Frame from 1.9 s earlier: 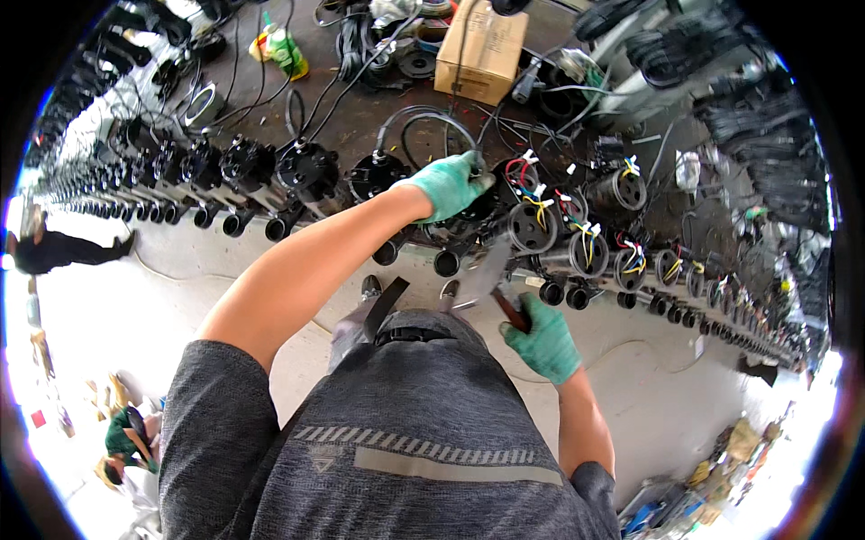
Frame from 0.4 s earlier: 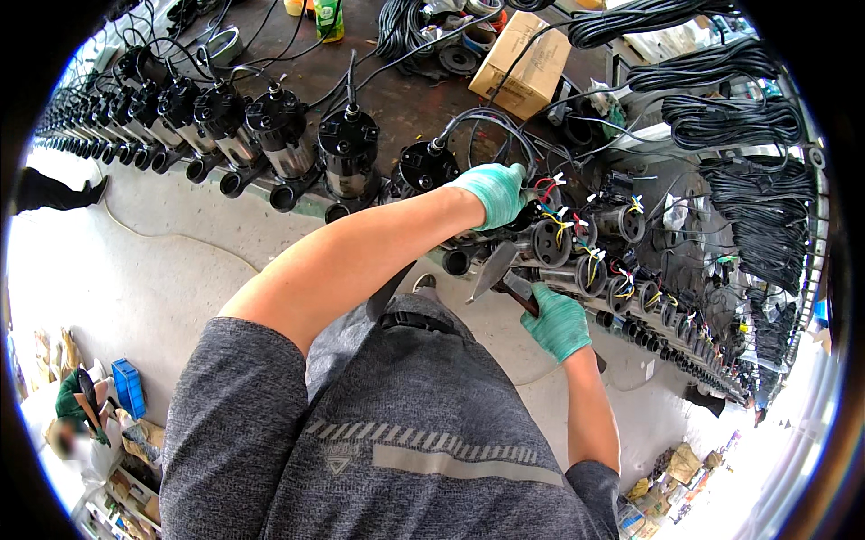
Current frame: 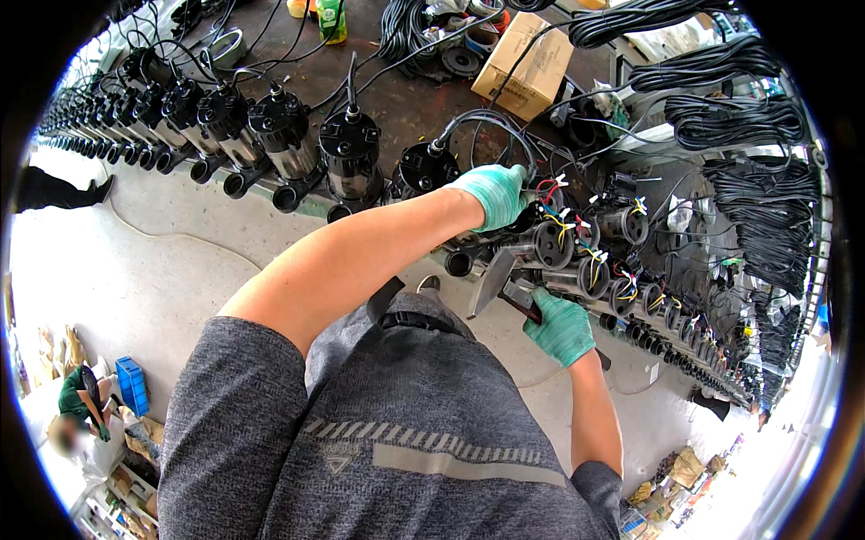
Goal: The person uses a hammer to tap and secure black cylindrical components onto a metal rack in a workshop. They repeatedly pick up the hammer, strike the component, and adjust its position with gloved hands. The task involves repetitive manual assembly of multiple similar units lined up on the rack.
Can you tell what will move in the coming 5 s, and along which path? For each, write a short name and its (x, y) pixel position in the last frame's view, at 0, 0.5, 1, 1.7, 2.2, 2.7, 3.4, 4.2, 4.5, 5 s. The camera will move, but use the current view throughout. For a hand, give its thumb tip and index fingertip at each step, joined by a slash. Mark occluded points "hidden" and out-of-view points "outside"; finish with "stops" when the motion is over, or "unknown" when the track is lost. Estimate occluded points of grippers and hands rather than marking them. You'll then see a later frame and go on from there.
hammer with dark red-brown handle: (524, 302) (541, 310) (561, 265) (553, 256) (607, 234) (590, 212) (527, 229) (567, 259) (586, 301) (572, 375)
steel pump with black cap: (491, 223) (490, 223) (486, 217) (485, 212) (498, 213) (501, 216) (495, 218) (496, 218) (491, 209) (458, 163)
left hand: (531, 197)/(512, 183) (529, 197)/(511, 181) (511, 187)/(500, 173) (498, 233)/(478, 178) (518, 233)/(490, 176) (517, 239)/(496, 182) (527, 248)/(510, 175) (501, 196)/(499, 185) (505, 196)/(502, 180) (485, 99)/(458, 99)
right hand: (532, 319)/(537, 300) (538, 324)/(543, 300) (554, 260)/(563, 251) (546, 257)/(553, 250) (596, 244)/(604, 221) (562, 232)/(576, 211) (524, 242)/(542, 223) (556, 270)/(571, 253) (574, 301)/(579, 291) (566, 369)/(564, 375)

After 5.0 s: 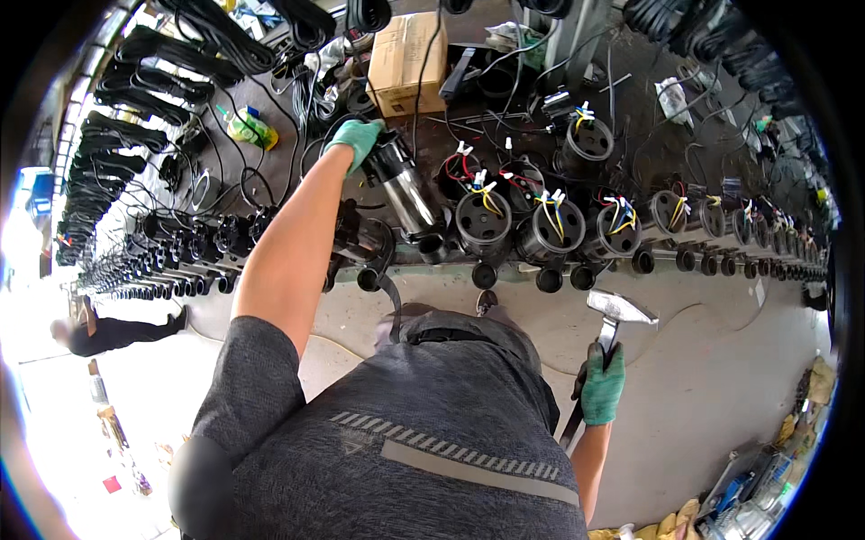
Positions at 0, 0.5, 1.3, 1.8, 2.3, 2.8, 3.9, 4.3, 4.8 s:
hammer with dark red-brown handle: (603, 348) (628, 348) (565, 246) (423, 193) (412, 192) (477, 213) (603, 348) (598, 394) (593, 376)
steel pump with black cap: (403, 186) (383, 185) (417, 219) (439, 222) (441, 225) (433, 226) (408, 203) (394, 179) (399, 190)
left hand: (384, 121)/(371, 135) (365, 124)/(360, 138) (443, 231)/(380, 191) (452, 234)/(394, 198) (452, 237)/(397, 200) (448, 236)/(397, 200) (391, 148)/(386, 150) (379, 120)/(380, 130) (393, 127)/(392, 145)
right hand: (592, 344)/(595, 351) (623, 342)/(622, 349) (553, 255)/(561, 248) (434, 209)/(452, 183) (420, 203)/(441, 174) (480, 231)/(499, 204) (591, 343)/(594, 351) (596, 387)/(593, 395) (587, 369)/(586, 378)

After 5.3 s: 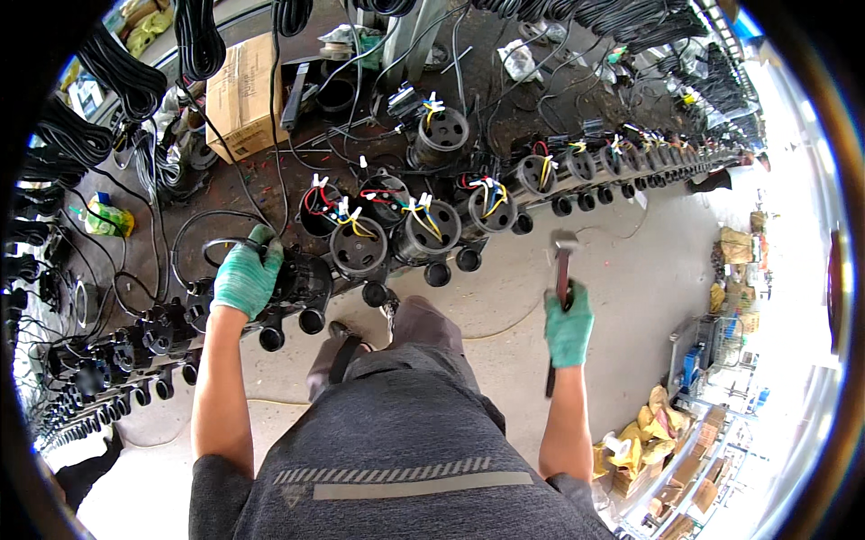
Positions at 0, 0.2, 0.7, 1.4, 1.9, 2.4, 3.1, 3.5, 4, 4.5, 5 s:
hammer with dark red-brown handle: (562, 294) (597, 220) (597, 204) (600, 212) stops
black pump cap with cable: (322, 211) (322, 211) (322, 211) (323, 196) (338, 202) (322, 212) (331, 242) (342, 242) (357, 231) stops
left hand: (275, 246)/(271, 239) (276, 240)/(272, 235) (263, 251)/(262, 251) (257, 274)/(257, 270) (307, 178)/(323, 180) (298, 175)/(303, 178) (330, 216)/(329, 201) (333, 218)/(324, 208) (361, 211)/(344, 205) (364, 211)/(347, 206) (355, 217)/(343, 213)
right hand: (549, 293)/(562, 285) (587, 223)/(599, 219) (592, 169)/(601, 162) (334, 180)/(324, 173) (357, 201)/(343, 174) (369, 239)/(357, 214) (349, 258)/(346, 227) (370, 267)/(359, 245) (371, 234)/(367, 210) (370, 244)/(362, 218) (363, 246)/(363, 219)

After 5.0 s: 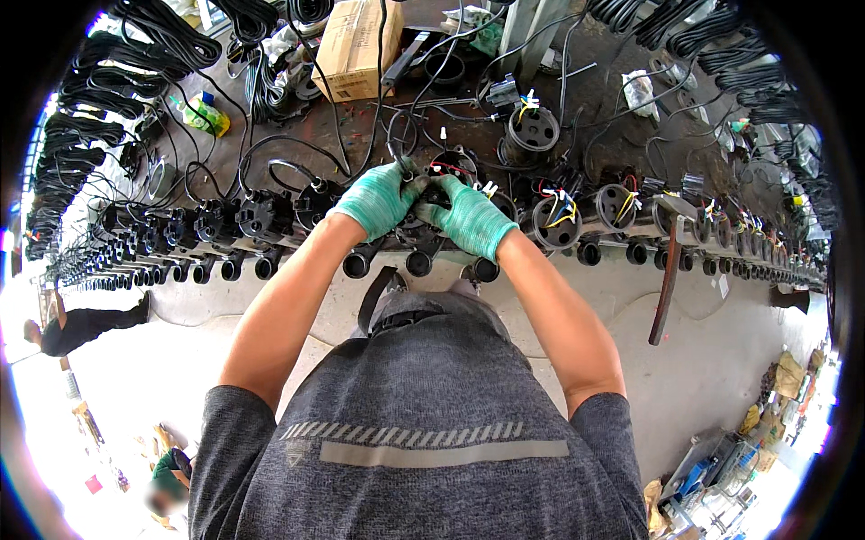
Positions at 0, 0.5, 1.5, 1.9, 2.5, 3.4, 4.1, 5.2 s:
hammer with dark red-brown handle: (669, 270) (669, 270) (670, 148) (608, 105) (596, 129) stops
hammer with orange handle and black grip: (404, 59) (404, 59) (404, 59) (404, 59) (404, 59) (442, 76) (555, 227) (522, 275)
left hand: (422, 182)/(414, 176) (422, 182)/(422, 181) (419, 189)/(421, 181) (419, 191)/(421, 183) (424, 197)/(420, 185) (436, 188)/(425, 179) (426, 184)/(424, 179) (447, 176)/(436, 166)
right hand: (418, 211)/(431, 187) (449, 201)/(456, 177) (685, 178)/(690, 161) (620, 132)/(626, 126) (406, 84)/(410, 88) (451, 105)/(436, 101) (533, 230)/(536, 225) (501, 268)/(508, 262)

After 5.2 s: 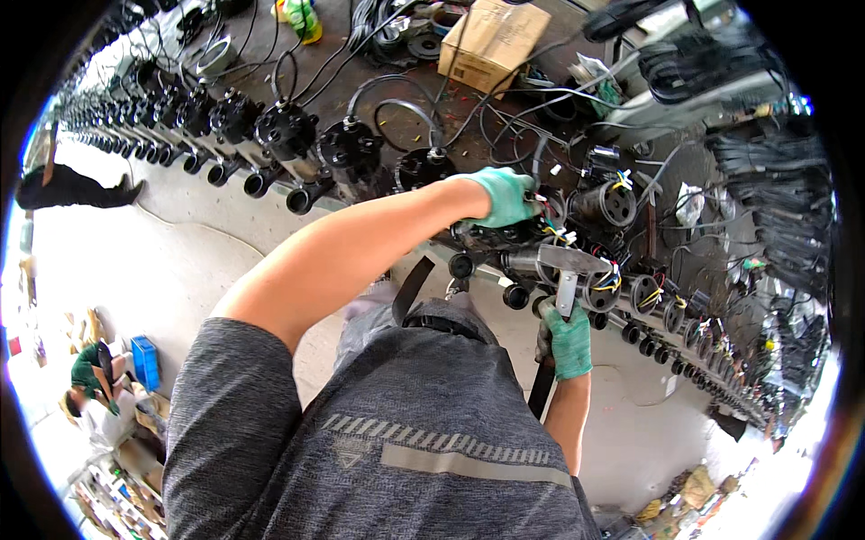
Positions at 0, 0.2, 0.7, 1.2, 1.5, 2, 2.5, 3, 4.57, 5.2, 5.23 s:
hammer with orange handle and black grip: (560, 321) (557, 323) (550, 323) (547, 322) (551, 322) (579, 287) (604, 285) (547, 258) (589, 288) (640, 314) (650, 320)
black pump cap with cable: (516, 216) (523, 216) (521, 214) (521, 215) (523, 216) (519, 213) (512, 214) (509, 216) (508, 216) (487, 212) (488, 213)
left hand: (540, 208)/(525, 191) (550, 211)/(532, 198) (547, 210)/(524, 198) (545, 209)/(523, 200) (547, 209)/(523, 200) (543, 206)/(525, 195) (521, 246)/(512, 186) (523, 252)/(511, 190) (498, 193)/(502, 186) (474, 182)/(483, 175) (475, 181)/(483, 175)
right hand: (543, 307)/(548, 304) (542, 306)/(549, 306) (535, 304)/(540, 308) (532, 311)/(535, 312) (533, 313)/(539, 314) (562, 280)/(584, 269) (580, 274)/(602, 268) (527, 256)/(554, 232) (572, 280)/(590, 273) (629, 305)/(640, 310) (639, 315)/(650, 320)

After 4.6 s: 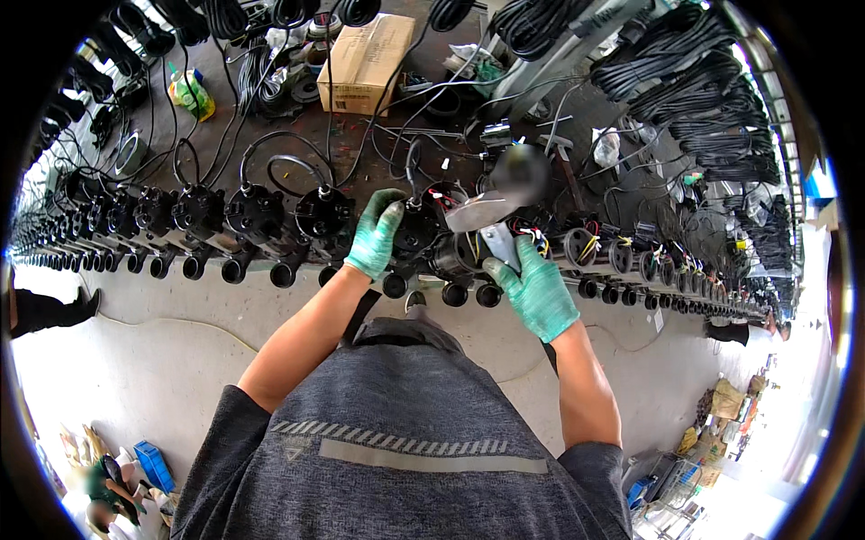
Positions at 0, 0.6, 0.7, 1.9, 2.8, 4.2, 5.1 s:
hammer with orange handle and black grip: (508, 263) (579, 268) (593, 270) (646, 315) stops
black pump cap with cable: (412, 224) (380, 226) (380, 227) (391, 216) hidden (391, 218) (391, 218)
black pump cap with cable: (445, 202) (445, 202) (445, 202) (438, 204) (479, 212) (476, 235) (477, 238)
left hand: (399, 206)/(403, 198) (374, 204)/(383, 195) (374, 203)/(383, 194) (411, 198)/(399, 192) (476, 168)/(477, 175) (480, 203)/(464, 199) (487, 220)/(467, 214)
right hand: (488, 262)/(507, 248) (562, 264)/(578, 264) (579, 269)/(594, 270) (452, 193)/(461, 187) (500, 224)/(502, 195) (492, 273)/(489, 253) (480, 245)/(475, 224)

